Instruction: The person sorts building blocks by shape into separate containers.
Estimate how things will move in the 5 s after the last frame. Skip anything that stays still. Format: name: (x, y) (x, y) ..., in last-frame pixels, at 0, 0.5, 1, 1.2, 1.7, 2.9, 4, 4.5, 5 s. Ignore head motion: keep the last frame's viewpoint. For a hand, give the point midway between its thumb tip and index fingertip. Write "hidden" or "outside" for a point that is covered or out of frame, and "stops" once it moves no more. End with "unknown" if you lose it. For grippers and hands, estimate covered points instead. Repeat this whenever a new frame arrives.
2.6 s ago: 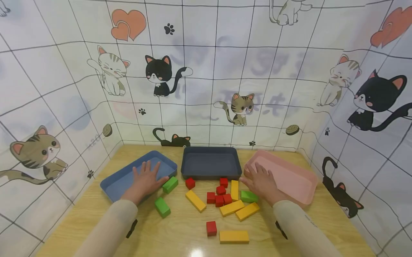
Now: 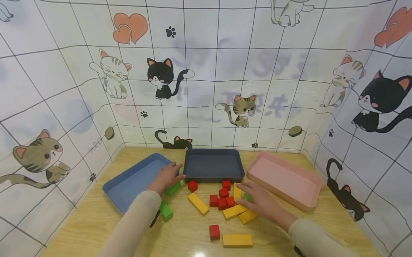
long yellow block: (238, 241) (238, 241) (238, 241) (238, 241) (237, 240) (235, 240) (236, 220) (241, 196) (248, 184)
right hand: (239, 193) (238, 212) (243, 232) (246, 237) (246, 243) (243, 242) (243, 223) (249, 200) (256, 188)

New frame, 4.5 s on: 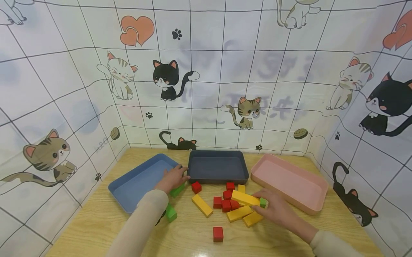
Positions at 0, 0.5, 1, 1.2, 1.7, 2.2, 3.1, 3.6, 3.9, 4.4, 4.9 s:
long yellow block: (246, 198) (253, 186) (263, 175) (266, 174) (270, 172) (270, 174) (266, 177) stops
right hand: (254, 203) (260, 190) (270, 179) (272, 177) (277, 175) (276, 177) (272, 179) (273, 177) (273, 175) (270, 174) (265, 178)

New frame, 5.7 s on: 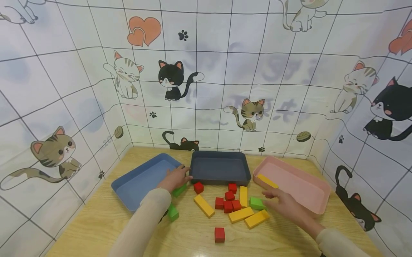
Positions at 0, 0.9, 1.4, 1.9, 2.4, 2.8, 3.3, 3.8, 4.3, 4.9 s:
long yellow block: (257, 218) (257, 218) (257, 219) (257, 223) (258, 223) (259, 224) (260, 215) (263, 199) (271, 185) (283, 175)
right hand: (264, 197) (262, 216) (263, 217) (264, 221) (264, 225) (264, 227) (266, 218) (268, 201) (277, 189) (287, 177)

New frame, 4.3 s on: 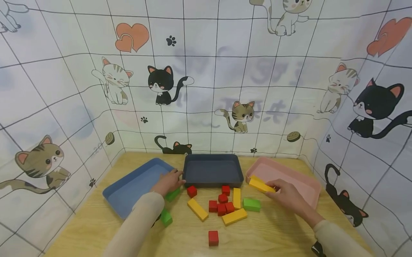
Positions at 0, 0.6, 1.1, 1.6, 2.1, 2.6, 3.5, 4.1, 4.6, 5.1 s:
long yellow block: (262, 186) (273, 175) (276, 173) (269, 172) (261, 177) stops
right hand: (268, 189) (278, 177) (280, 175) (275, 173) (271, 172) (260, 171) (244, 188) (243, 208) (240, 214) (239, 214)

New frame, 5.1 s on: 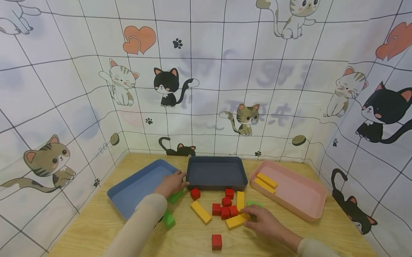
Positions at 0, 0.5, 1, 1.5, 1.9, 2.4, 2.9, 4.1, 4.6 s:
long yellow block: (238, 221) (239, 221) (239, 226) (238, 226) (238, 229) (238, 223) (242, 214) (259, 186) (269, 175)
right hand: (243, 218) (244, 221) (245, 229) (245, 230) (244, 231) (244, 226) (246, 216) (264, 189) (274, 178)

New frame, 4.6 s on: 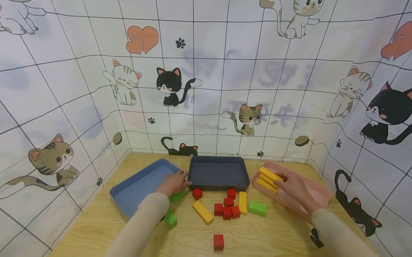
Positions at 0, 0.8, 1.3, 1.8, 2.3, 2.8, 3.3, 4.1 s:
long yellow block: (271, 176) (284, 174) (276, 180) stops
right hand: (276, 178) (291, 176) (290, 175) (286, 171) (272, 170) (260, 178) (246, 185) (214, 206)

